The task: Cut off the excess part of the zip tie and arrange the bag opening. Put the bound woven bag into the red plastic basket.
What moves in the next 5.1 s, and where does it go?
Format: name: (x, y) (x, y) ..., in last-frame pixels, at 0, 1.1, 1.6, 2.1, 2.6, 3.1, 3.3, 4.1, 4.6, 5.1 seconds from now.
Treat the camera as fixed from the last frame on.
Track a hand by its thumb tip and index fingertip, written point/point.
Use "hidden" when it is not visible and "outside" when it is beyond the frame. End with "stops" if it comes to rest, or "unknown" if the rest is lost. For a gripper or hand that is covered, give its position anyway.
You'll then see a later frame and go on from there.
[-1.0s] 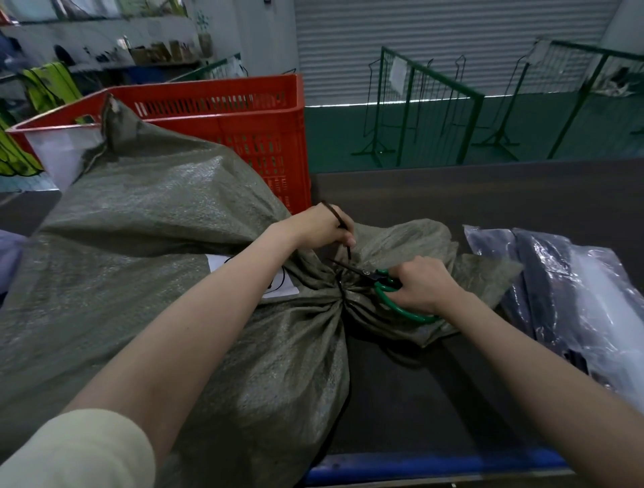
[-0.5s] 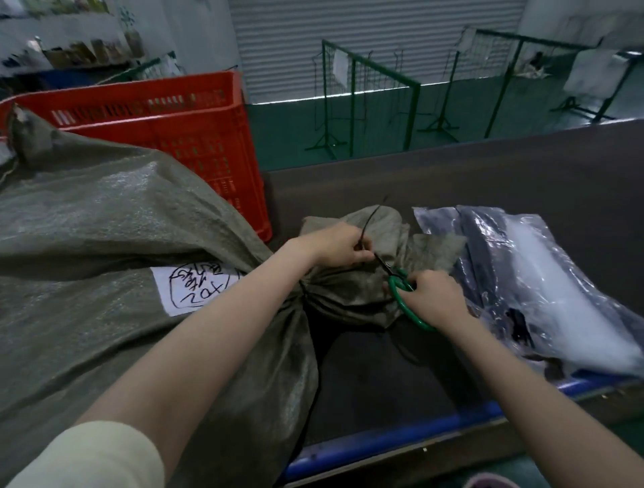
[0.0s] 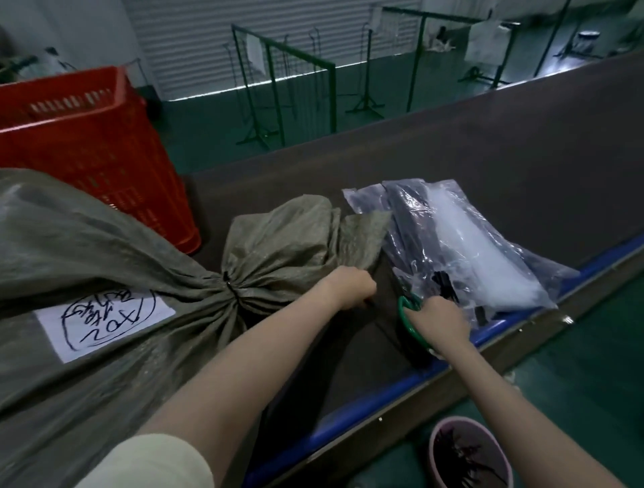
gray-green woven bag: (106, 322) (54, 340) (38, 360) (40, 354) (91, 308) (93, 298) (96, 302) outside outside outside
green-handled scissors: (413, 314) (398, 309) (398, 309) (398, 309) hidden hidden hidden hidden hidden hidden
black zip tie tail: (373, 304) (358, 291) (358, 291) (358, 291) hidden hidden hidden hidden hidden hidden
left hand: (366, 294)/(367, 288) (288, 243)/(283, 214) (223, 277)/(210, 271) (163, 215)/(148, 234) outside outside outside outside unknown
right hand: (402, 304)/(424, 327) (285, 303)/(299, 300) (218, 265)/(227, 221) (104, 257)/(148, 266) outside outside outside outside unknown

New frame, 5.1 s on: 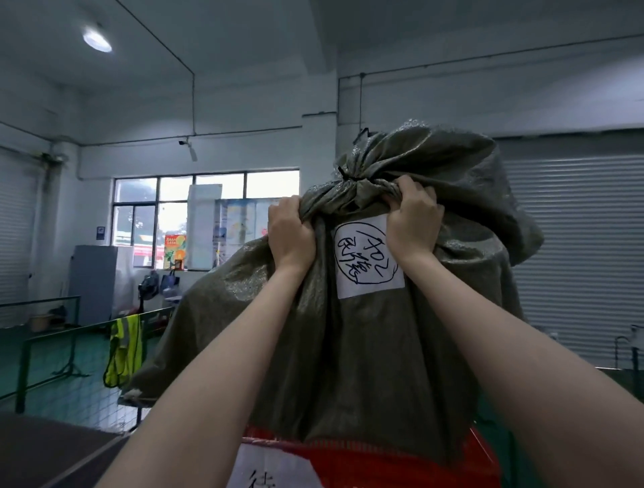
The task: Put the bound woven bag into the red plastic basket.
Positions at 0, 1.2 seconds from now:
gray-green woven bag: (347, 307) (358, 380)
left hand: (293, 218)/(301, 211) (313, 311)/(320, 311)
right hand: (398, 194)/(393, 184) (371, 298)/(370, 298)

